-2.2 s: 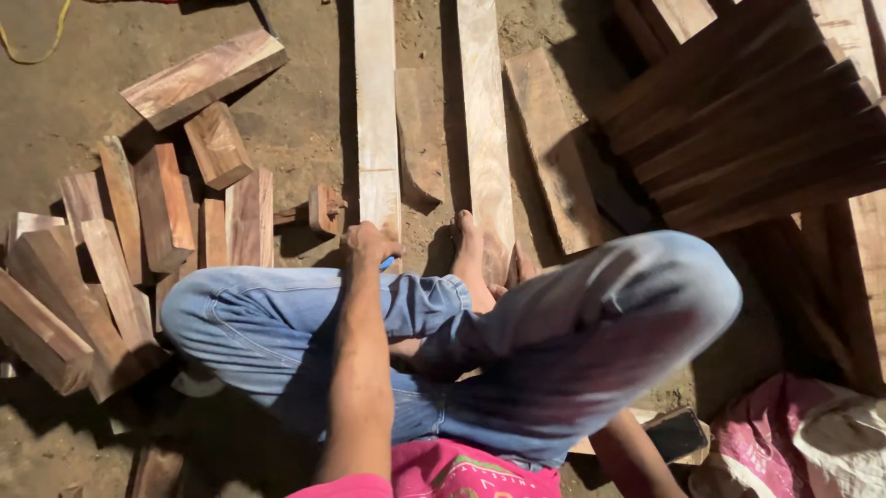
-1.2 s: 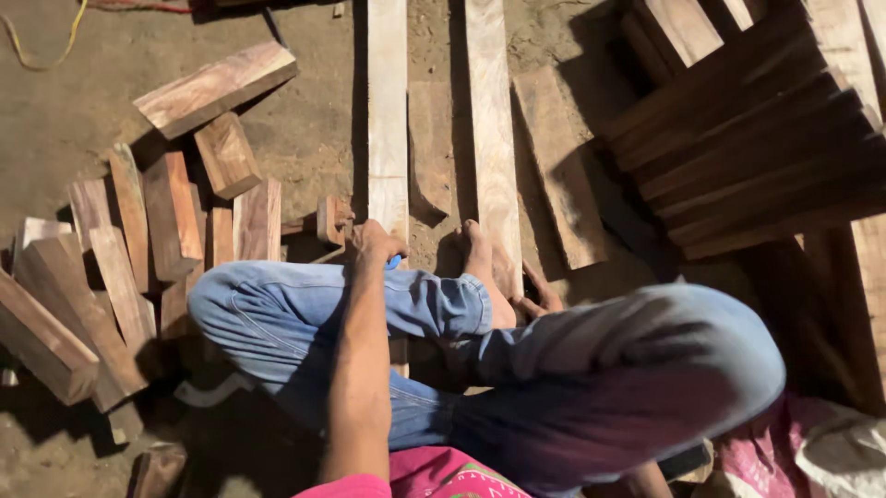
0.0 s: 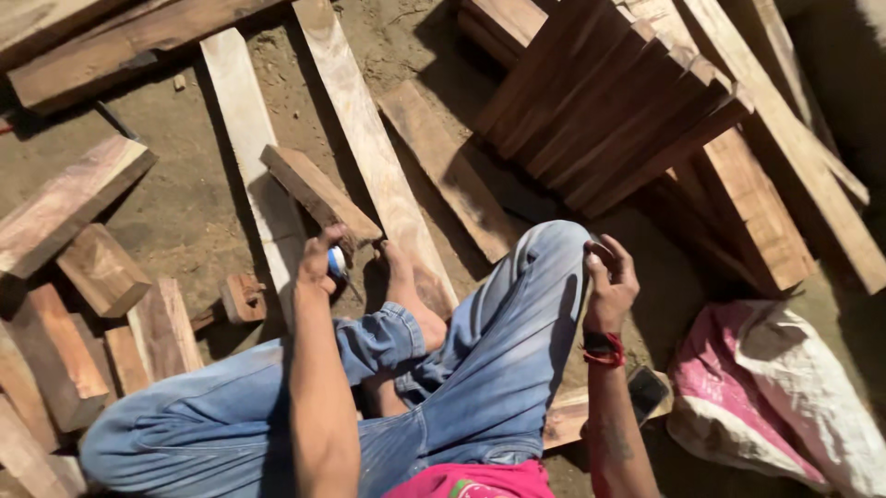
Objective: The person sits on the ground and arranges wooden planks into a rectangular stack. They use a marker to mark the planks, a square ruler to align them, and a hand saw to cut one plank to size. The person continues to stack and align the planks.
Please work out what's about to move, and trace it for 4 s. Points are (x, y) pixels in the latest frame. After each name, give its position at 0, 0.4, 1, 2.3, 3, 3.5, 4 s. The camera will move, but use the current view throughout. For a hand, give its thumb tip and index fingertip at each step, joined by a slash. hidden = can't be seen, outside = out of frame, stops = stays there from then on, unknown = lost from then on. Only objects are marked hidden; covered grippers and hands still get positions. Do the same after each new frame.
rough grey-brown wooden plank: (321, 196) (19, 264) outside stops
small blue and white tape measure: (336, 261) (146, 361) hidden hidden (278, 332) (278, 332) hidden
bundle of short wooden planks: (609, 111) (609, 111) (609, 111) (609, 111) (609, 111) (631, 90) (604, 144)
left hand: (344, 228)/(351, 229) (131, 332)/(141, 327) (340, 294)/(276, 283) (293, 316)/(291, 283) (454, 198)/(447, 190) (543, 117)/(508, 55) (521, 152)/(506, 103)
right hand: (592, 258)/(605, 237) (564, 259)/(576, 242) (413, 255)/(438, 238) (622, 208)/(641, 204) (463, 233)/(480, 193) (647, 186)/(667, 190) (624, 220)/(625, 221)

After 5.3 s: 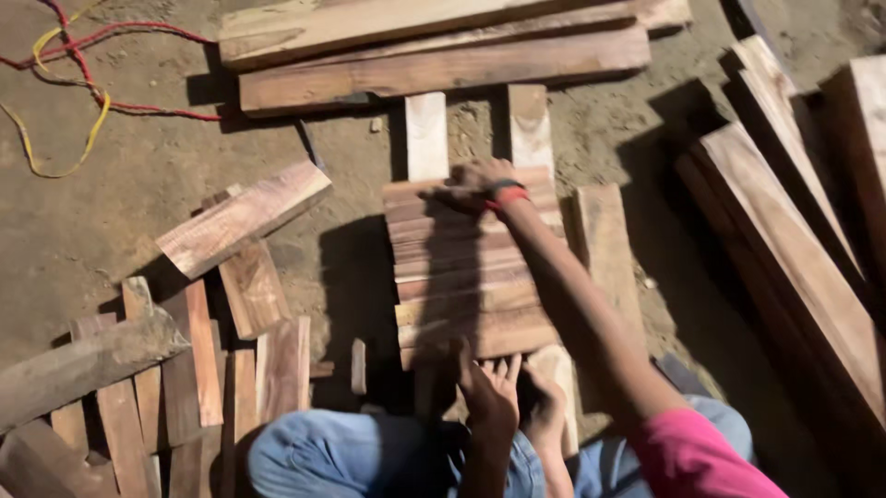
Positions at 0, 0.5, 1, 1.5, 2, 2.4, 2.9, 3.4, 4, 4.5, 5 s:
bundle of short wooden planks: (475, 266) (481, 281) (478, 275) (478, 275) (480, 273) (480, 277) (481, 280) (482, 283) (484, 280) (486, 273) (482, 293)
brown plank with a pale corner: (252, 284) (252, 284) (252, 284) (252, 284) (252, 284) (252, 284) (252, 284) (252, 284) (252, 284) (245, 273) (315, 353)
left hand: (470, 344)/(475, 331) (481, 366)/(491, 357) (405, 330)/(380, 303) (398, 324)/(384, 302) (408, 345)/(392, 329) (410, 309)/(388, 293) (414, 279)/(385, 260) (405, 250)/(379, 233) (420, 237)/(390, 220) (286, 289)/(227, 272) (260, 465)/(311, 411)
right hand: (437, 189)/(440, 161) (446, 209)/(463, 187) (562, 318)/(568, 283) (572, 319)/(568, 285) (566, 326)/(565, 304) (560, 305)/(566, 280) (558, 267)/(568, 246) (563, 238)/(574, 221) (537, 230)/(560, 205) (551, 287)/(586, 256) (424, 368)/(393, 340)

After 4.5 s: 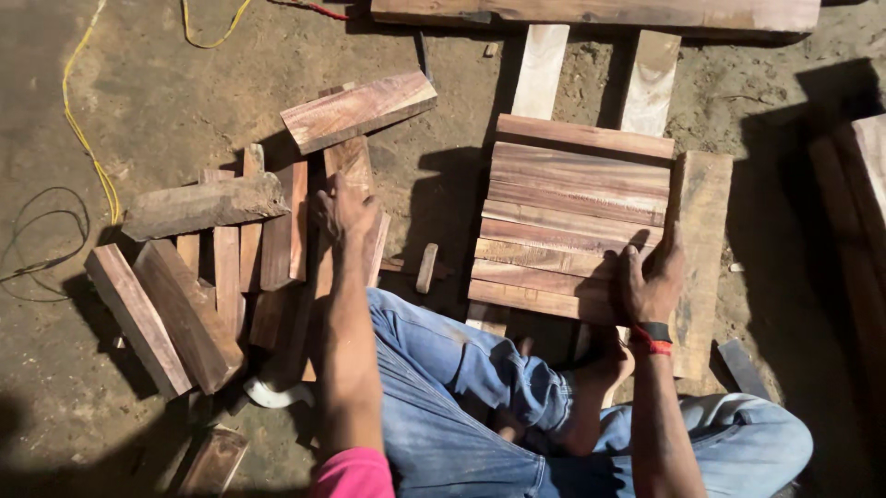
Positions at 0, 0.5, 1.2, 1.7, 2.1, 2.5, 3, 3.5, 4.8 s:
brown plank with a pale corner: (349, 169) (402, 243) (566, 306) (611, 352) (597, 342) (550, 293) (759, 443) (773, 436) (803, 417)
left hand: (379, 192)/(333, 164) (340, 320)/(387, 292) (461, 357)/(507, 348) (542, 433)/(549, 392) (536, 423)/(536, 381) (522, 378)/(515, 336) (432, 300)/(433, 292) (330, 382)/(331, 375) (357, 442)/(347, 439)
right hand: (633, 248)/(680, 223) (497, 277)/(471, 251) (619, 300)/(568, 275) (633, 313)/(577, 287) (587, 308)/(548, 288) (590, 314)/(550, 305) (729, 407)/(705, 377) (766, 393)/(751, 384) outside/(864, 369)

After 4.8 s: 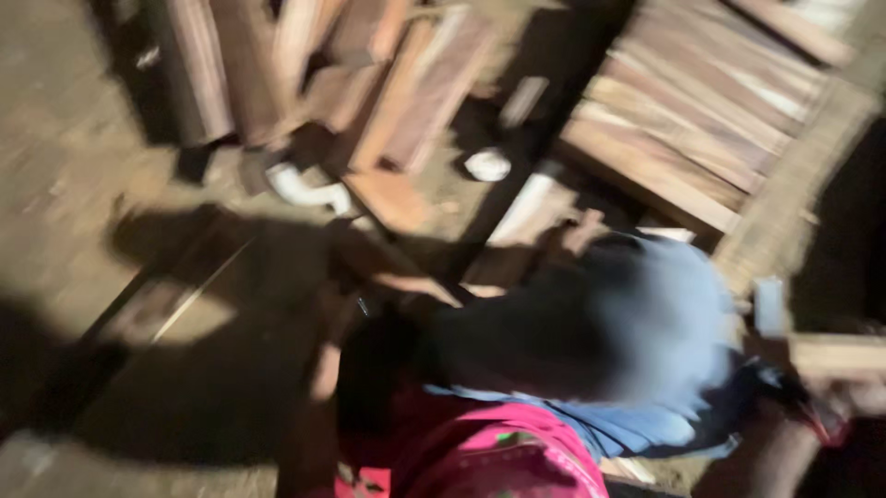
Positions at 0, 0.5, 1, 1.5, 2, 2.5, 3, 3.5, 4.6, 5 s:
brown plank with a pale corner: (839, 357) (832, 189) (701, 134) (685, 115) (741, 92) outside outside (759, 1) outside outside
marker pen with pink cap: hidden (477, 70) (641, 157) (533, 86) (592, 92) (626, 4) outside outside (415, 159) (412, 153)
left hand: (358, 278)/(348, 271) (673, 140)/(656, 133) (682, 153)/(692, 142) (592, 89)/(597, 81) (643, 101)/(651, 92) (666, 32)/outside outside outside (421, 168)/(419, 119) (418, 141)/(403, 103)
right hand: outside (822, 189)/(795, 182) (655, 169)/(639, 151) (687, 162)/(668, 143) (731, 158)/(693, 109) (873, 99)/(841, 36) (818, 67)/(779, 93) (804, 78)/(779, 91) (748, 161)/(775, 154) (584, 190)/(604, 167)

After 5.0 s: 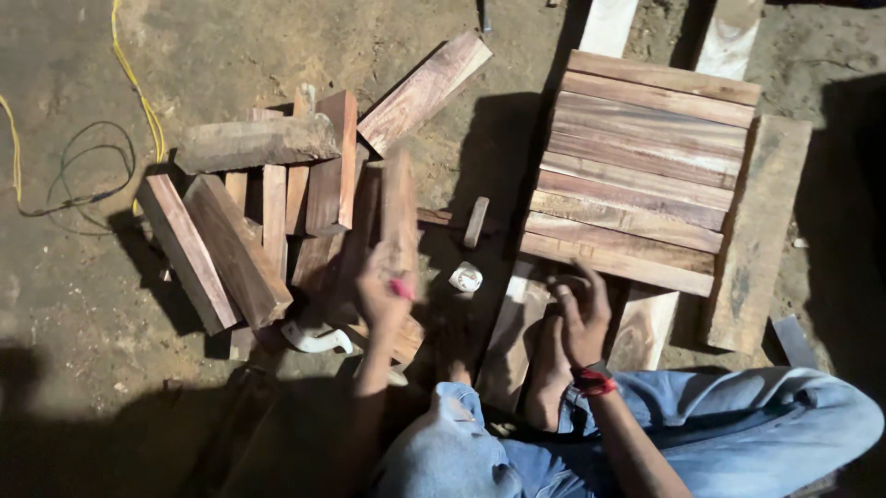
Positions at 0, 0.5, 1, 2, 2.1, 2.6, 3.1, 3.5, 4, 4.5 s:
pinkish-brown grained plank: (397, 221) (499, 263) (524, 249) (588, 262) (594, 265) (588, 271) (572, 272) (559, 245) (633, 17) (633, 68)
marker pen with pink cap: (399, 288) (391, 305) (516, 277) (524, 254) (535, 257) (492, 268) (430, 278) (498, 279) (490, 187) (412, 241)
left hand: (401, 276)/(380, 246) (413, 283)/(424, 257) (548, 265)/(552, 253) (565, 257)/(566, 255) (582, 262)/(581, 259) (530, 269)/(535, 267) (476, 270)/(478, 256) (529, 288)/(517, 240) (526, 176)/(496, 136) (430, 221)/(407, 199)
right hand: (562, 288)/(574, 261) (518, 267)/(512, 257) (539, 273)/(541, 251) (575, 289)/(566, 259) (578, 292)/(571, 263) (581, 295)/(574, 260) (593, 293)/(591, 258) (585, 239)/(590, 188) (653, 51)/outside (648, 68)/(648, 72)

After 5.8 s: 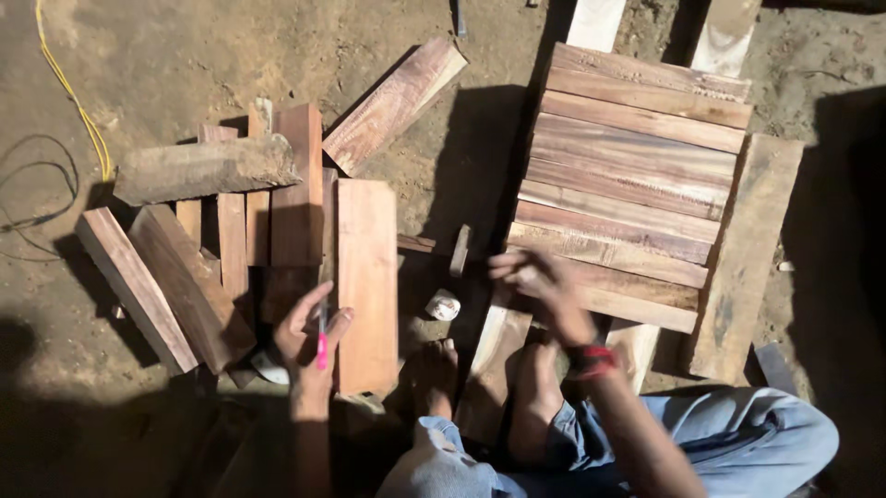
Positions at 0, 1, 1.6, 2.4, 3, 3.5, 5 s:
bundle of short wooden planks: (626, 210) (626, 210) (626, 210) (626, 210) (626, 210) (626, 210) (606, 229)
smooth reddish-brown plank: (364, 288) (498, 232) (523, 191) outside (630, 77) (643, 63) (650, 60)
marker pen with pink cap: (323, 332) (411, 334) (462, 294) (406, 296) (436, 194) (487, 149) (494, 226)
left hand: (352, 313)/(332, 286) (453, 300)/(458, 283) (504, 254)/(506, 239) (429, 267)/(427, 248) (469, 175)/(472, 166) (515, 131)/(511, 113) (532, 225)/(500, 181)
right hand: (536, 264)/(516, 241) (538, 241)/(501, 220) (532, 236)/(529, 200) outside (622, 78)/(613, 73) (634, 83)/(657, 31) (696, 247)/(709, 229)

